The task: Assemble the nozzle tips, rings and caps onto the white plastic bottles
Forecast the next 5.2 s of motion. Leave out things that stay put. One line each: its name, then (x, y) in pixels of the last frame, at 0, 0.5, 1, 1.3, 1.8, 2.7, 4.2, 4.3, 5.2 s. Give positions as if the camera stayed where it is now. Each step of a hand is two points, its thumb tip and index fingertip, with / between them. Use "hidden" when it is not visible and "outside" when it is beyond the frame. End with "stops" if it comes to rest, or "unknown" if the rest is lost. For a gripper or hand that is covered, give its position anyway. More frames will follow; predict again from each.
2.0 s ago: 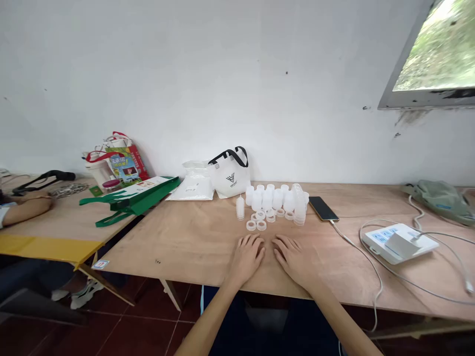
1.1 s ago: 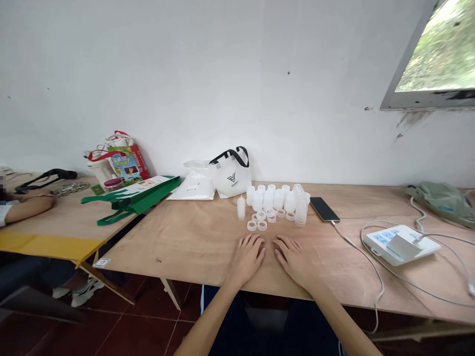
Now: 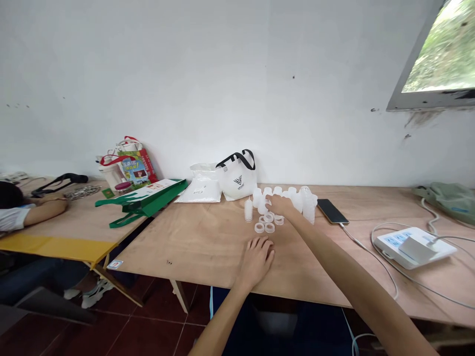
white plastic bottle: (263, 205) (265, 204) (291, 245) (292, 247) (295, 247) stops
white plastic bottle: hidden (273, 199) (296, 228) (292, 230) stops
white plastic screw ring: (260, 227) (260, 227) (268, 238) (274, 245) (277, 251) stops
white plastic screw ring: (269, 227) (269, 227) (271, 228) (272, 234) (275, 239) stops
clear nozzle tip: hidden hidden hidden hidden hidden (246, 202) (238, 213) (240, 221) (250, 233)
clear nozzle tip: hidden hidden hidden hidden hidden hidden (249, 214) (250, 222) (257, 235)
clear plastic dome cap: hidden hidden hidden hidden hidden (313, 199) (321, 189) (329, 190) (313, 229)
clear plastic dome cap: hidden hidden hidden hidden hidden hidden (322, 192) (329, 193) (312, 233)
left hand: (272, 251)/(274, 247) (273, 251)/(274, 248) (271, 239)/(270, 229) (279, 256)/(275, 252) (267, 219)/(263, 225) (250, 206)/(248, 199) (243, 215)/(240, 206) (245, 224)/(243, 216) (250, 238)/(256, 233)
right hand: (269, 205)/(268, 202) (276, 202)/(277, 204) (299, 247)/(298, 242) (299, 251)/(303, 244) (302, 250)/(299, 242) (308, 199)/(312, 181) (317, 191)/(326, 181) (324, 195)/(338, 184) (310, 232)/(314, 223)

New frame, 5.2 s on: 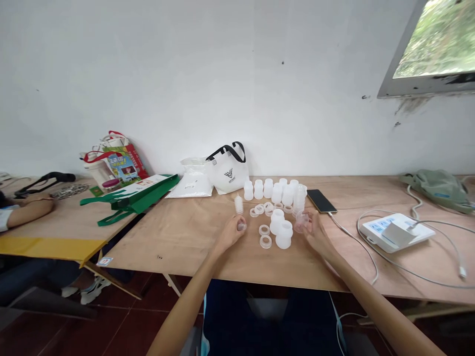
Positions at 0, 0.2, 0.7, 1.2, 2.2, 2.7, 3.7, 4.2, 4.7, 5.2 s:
white plastic screw ring: (266, 241) (266, 241) (266, 241) (266, 241) (266, 241) (266, 241) (266, 241) (266, 242) (257, 248) (257, 253)
clear nozzle tip: (241, 225) (241, 223) (244, 239) (247, 243) (247, 243) (247, 243) (252, 242) (249, 245) (246, 248) (245, 245)
clear plastic dome cap: (302, 220) (310, 215) (304, 235) (298, 238) stops
left hand: (241, 231)/(247, 226) (244, 229)/(247, 223) (250, 246)/(250, 238) (231, 228)/(235, 225) (243, 233)/(247, 227) (243, 233)/(247, 227) (254, 246)/(259, 243) (258, 247)/(268, 245) (256, 257)/(254, 255) (253, 249)/(251, 251)
right hand: (298, 222)/(303, 214) (305, 221)/(314, 211) (302, 241)/(309, 231) (314, 231)/(313, 220) (307, 237)/(299, 226) (306, 237)/(298, 226) (309, 236)/(300, 222) (310, 242)/(299, 243) (265, 257)/(258, 252) (261, 252)/(257, 249)

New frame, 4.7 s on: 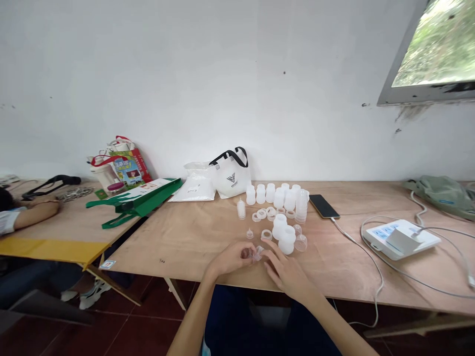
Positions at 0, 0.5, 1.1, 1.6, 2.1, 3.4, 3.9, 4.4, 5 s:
clear nozzle tip: (248, 253) (247, 250) (246, 246) (252, 248) (257, 248) (263, 250) (261, 250) (263, 250) (260, 252)
left hand: (258, 262)/(256, 260) (256, 254)/(253, 256) (249, 244)/(251, 247) (259, 250)/(255, 249) (261, 248)/(258, 240) (267, 246)/(264, 252) (263, 244)/(265, 250) (266, 246)/(268, 242) (263, 245)/(266, 249)
right hand: (268, 262)/(260, 257) (264, 257)/(260, 254) (263, 255)/(261, 251) (264, 248)/(264, 244) (263, 250)/(259, 246) (264, 250)/(263, 247) (263, 252)/(263, 249) (265, 248)/(267, 249) (262, 254)/(267, 255)

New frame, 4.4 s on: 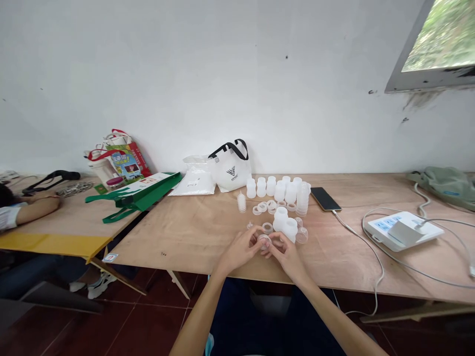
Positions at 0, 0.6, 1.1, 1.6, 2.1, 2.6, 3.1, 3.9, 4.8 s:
white plastic screw ring: (264, 242) (262, 244) (263, 239) (261, 240) (259, 243) (262, 241) (263, 238) (249, 225) (250, 218)
clear nozzle tip: (264, 242) (261, 245) (262, 241) (260, 241) (259, 244) (261, 243) (262, 239) (248, 225) (249, 219)
left hand: (267, 239)/(269, 235) (264, 238)/(267, 242) (264, 236)/(269, 240) (260, 240)/(263, 242) (261, 243)/(260, 242) (263, 238)/(266, 240) (265, 238)/(268, 235) (253, 223)/(254, 216) (250, 219)/(249, 215)
right hand: (266, 241)/(267, 242) (262, 247)/(268, 248) (264, 245)/(268, 244) (262, 248)/(267, 248) (260, 249)/(265, 250) (262, 247)/(267, 246) (264, 244)/(269, 244) (270, 245)/(269, 239) (288, 235)/(288, 218)

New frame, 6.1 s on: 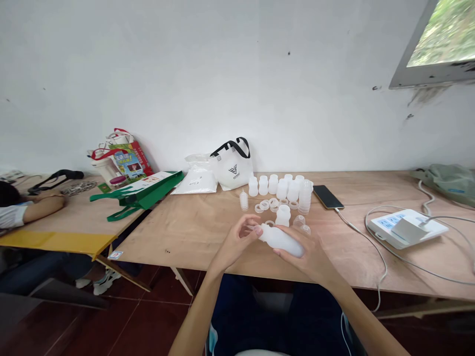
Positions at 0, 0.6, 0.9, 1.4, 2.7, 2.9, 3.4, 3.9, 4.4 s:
white plastic bottle: (283, 240) (283, 241) (281, 244) (281, 243) (259, 235) (262, 236) (267, 237) (271, 241) (270, 243)
white plastic screw ring: (263, 232) (264, 235) (263, 237) (263, 237) (259, 226) (262, 227) (276, 234) (284, 238) (283, 240)
clear nozzle tip: (258, 230) (258, 233) (257, 235) (256, 235) (259, 221) (261, 223) (281, 232) (290, 236) (289, 239)
clear plastic dome cap: (305, 230) (305, 230) (305, 230) (305, 230) (304, 233) (300, 232) (298, 225) (290, 236) (289, 239)
left hand: (263, 231)/(262, 221) (261, 236)/(263, 227) (262, 234)/(261, 234) (262, 235)/(262, 234) (261, 234)/(260, 221) (268, 239)/(264, 220) (279, 245)/(278, 223) (281, 252)/(279, 228) (280, 254)/(279, 228)
right hand: (277, 248)/(275, 226) (279, 249)/(274, 228) (278, 253)/(274, 230) (278, 251)/(274, 229) (302, 234)/(305, 230) (300, 232)/(303, 228) (303, 231)/(299, 217) (292, 245)/(286, 232) (289, 249)/(286, 239)

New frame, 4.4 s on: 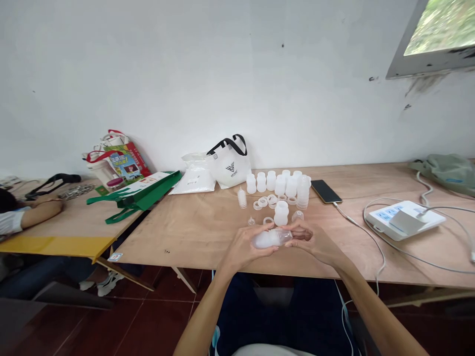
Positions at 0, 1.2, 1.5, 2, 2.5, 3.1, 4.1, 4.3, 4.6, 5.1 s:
white plastic bottle: (268, 239) (240, 216) (226, 213) (215, 213) (221, 205) (228, 196) stops
white plastic screw ring: (281, 236) (238, 204) (219, 204) (211, 206) (219, 199) (226, 189) stops
clear nozzle tip: (286, 235) (238, 196) (217, 200) (209, 202) (217, 195) (226, 185) stops
clear plastic dome cap: (286, 235) (238, 198) (217, 200) (209, 202) (218, 196) (226, 185) stops
left hand: (279, 250)/(277, 224) (245, 214)/(238, 203) (227, 208)/(222, 203) (218, 210)/(211, 203) (225, 213)/(218, 201) (229, 202)/(219, 193) (273, 235)/(269, 244) (275, 236)/(266, 249) (264, 226)/(267, 241) (255, 230)/(261, 226)
right hand: (287, 245)/(284, 234) (293, 226)/(288, 217) (308, 216)/(302, 213) (305, 215)/(300, 215) (291, 238)/(289, 242) (288, 239)/(289, 244) (281, 232)/(288, 246) unknown

